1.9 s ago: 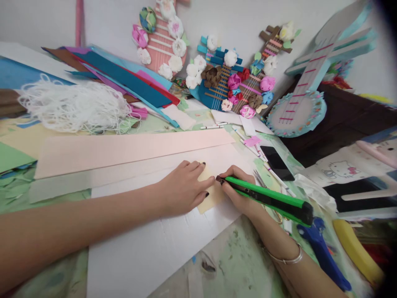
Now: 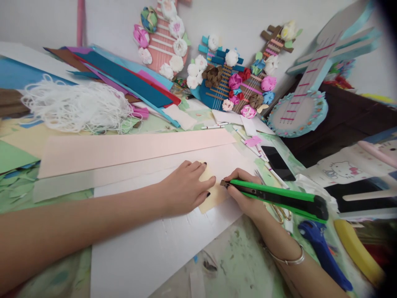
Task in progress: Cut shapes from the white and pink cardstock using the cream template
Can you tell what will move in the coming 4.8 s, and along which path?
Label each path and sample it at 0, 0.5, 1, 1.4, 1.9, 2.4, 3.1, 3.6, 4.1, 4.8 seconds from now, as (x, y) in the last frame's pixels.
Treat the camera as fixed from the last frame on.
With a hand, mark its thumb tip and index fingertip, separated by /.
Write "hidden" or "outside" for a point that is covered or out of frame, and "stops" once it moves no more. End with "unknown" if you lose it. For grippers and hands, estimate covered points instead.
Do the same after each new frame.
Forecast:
green and black utility knife: (275, 196) (281, 200) (267, 209) (263, 208) (264, 211) (266, 213) (270, 215) (273, 216) (275, 216) (276, 217)
right hand: (229, 186)/(228, 185) (238, 185)/(233, 180) (229, 188)/(226, 180) (227, 187)/(224, 181) (227, 189)/(224, 184) (229, 192)/(225, 185) (232, 193)/(227, 187) stops

